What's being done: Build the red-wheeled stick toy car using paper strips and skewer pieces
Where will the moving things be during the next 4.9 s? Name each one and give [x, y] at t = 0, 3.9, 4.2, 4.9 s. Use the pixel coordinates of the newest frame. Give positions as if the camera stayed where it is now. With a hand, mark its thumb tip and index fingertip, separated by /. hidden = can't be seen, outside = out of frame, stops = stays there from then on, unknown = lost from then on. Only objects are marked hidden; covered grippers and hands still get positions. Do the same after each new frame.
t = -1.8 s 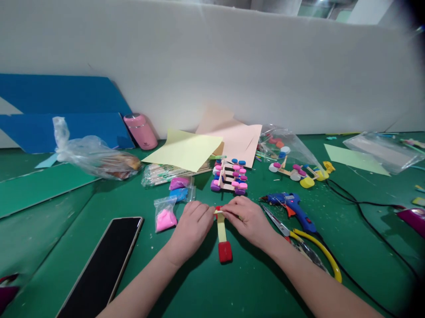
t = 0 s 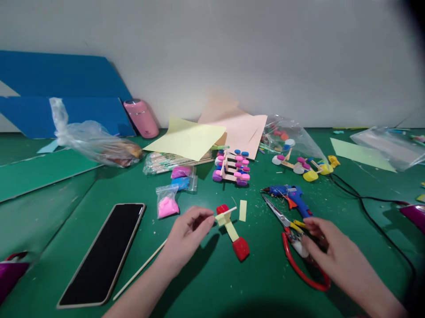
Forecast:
red-wheeled stick toy car: [232, 231] [239, 221] [236, 220] [216, 208]
red and yellow handled scissors: [294, 238] hidden [290, 270] [299, 250]
left hand: [216, 219]/[217, 218] [239, 236]/[238, 240] [233, 231]/[231, 238] [204, 215]/[202, 221]

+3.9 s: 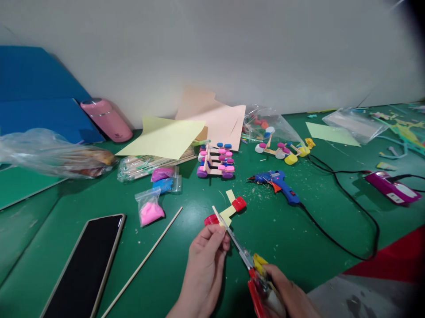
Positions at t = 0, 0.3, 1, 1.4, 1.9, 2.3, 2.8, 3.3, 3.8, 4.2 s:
red-wheeled stick toy car: [226, 215] [223, 214] [201, 206] [201, 200] [202, 201] [198, 206] stops
red and yellow handled scissors: hidden [277, 252] [281, 231] stops
blue hot glue gun: [277, 182] [277, 182] [276, 182] [274, 177] [240, 186] [225, 196] [220, 196] [219, 195] stops
left hand: [227, 229]/[226, 234] [220, 226]/[220, 234] [189, 215]/[187, 223] [184, 200]/[186, 198] [185, 205]/[189, 199] [181, 203]/[186, 196] stops

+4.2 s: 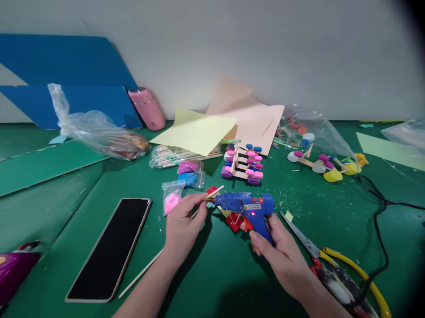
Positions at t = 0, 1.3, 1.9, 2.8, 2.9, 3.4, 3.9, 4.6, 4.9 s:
red-wheeled stick toy car: [224, 211] [224, 211] [225, 212] [223, 210] [225, 210] [226, 210] [229, 212] [235, 210] [233, 208]
blue hot glue gun: [252, 208] [254, 209] [253, 208] [318, 194] [330, 197] [333, 207] [336, 209] stops
left hand: [206, 203]/[211, 196] [206, 204]/[211, 196] [205, 204]/[210, 196] [203, 206]/[211, 199] [202, 208]/[212, 200] [200, 212]/[212, 201] [207, 207]/[215, 206] [217, 204]/[218, 212] [220, 208]/[221, 216]
right hand: [252, 230]/[249, 211] [254, 230]/[250, 213] [253, 228]/[249, 214] [315, 215]/[318, 217] [329, 218]/[334, 221] [335, 218]/[340, 216] [268, 207]/[263, 206] [238, 202]/[231, 192] [230, 207]/[223, 198]

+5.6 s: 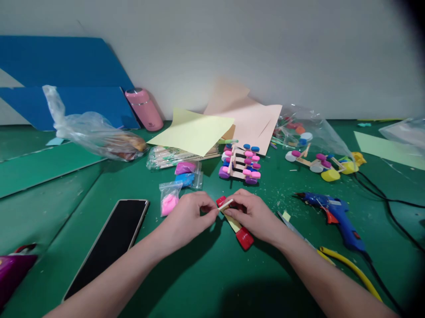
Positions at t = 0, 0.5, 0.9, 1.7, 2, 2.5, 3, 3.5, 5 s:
red-wheeled stick toy car: [234, 223] [233, 225] [229, 227] [228, 225] [228, 225] [227, 227] stops
left hand: [217, 210]/[216, 219] [218, 212]/[220, 220] [213, 213]/[214, 201] [213, 210]/[223, 206] [210, 221]/[222, 205] [196, 240]/[205, 240] [214, 211]/[212, 212] [216, 211]/[221, 209] [222, 202]/[218, 219]

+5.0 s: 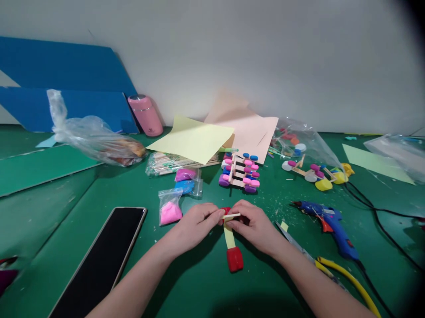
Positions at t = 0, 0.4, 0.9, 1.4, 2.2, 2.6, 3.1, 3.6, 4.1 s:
left hand: [225, 210]/[220, 228] [225, 216]/[221, 231] [225, 217]/[221, 230] [216, 220]/[217, 221] [226, 217]/[221, 227] [222, 218]/[218, 225] [217, 222]/[217, 225] [215, 217]/[216, 218] [199, 220]/[195, 238]

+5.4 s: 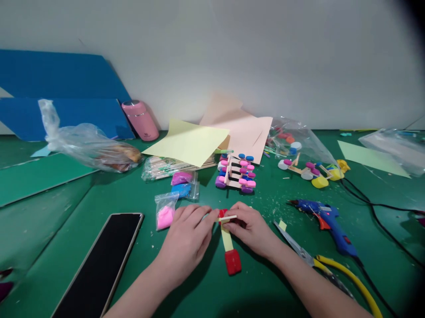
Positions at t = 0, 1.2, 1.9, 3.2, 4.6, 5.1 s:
short pale yellow paper strip: hidden hidden [254, 221] [254, 221] [269, 260] [260, 285]
left hand: [209, 225]/[220, 215] [216, 224]/[220, 221] [184, 246]/[180, 273] outside [266, 270]/[267, 296] [263, 279]/[254, 301]
right hand: [225, 225]/[220, 225] [225, 226]/[220, 226] [233, 229]/[230, 199] [362, 260]/[376, 306] [272, 250]/[274, 254] [275, 280]/[262, 271]

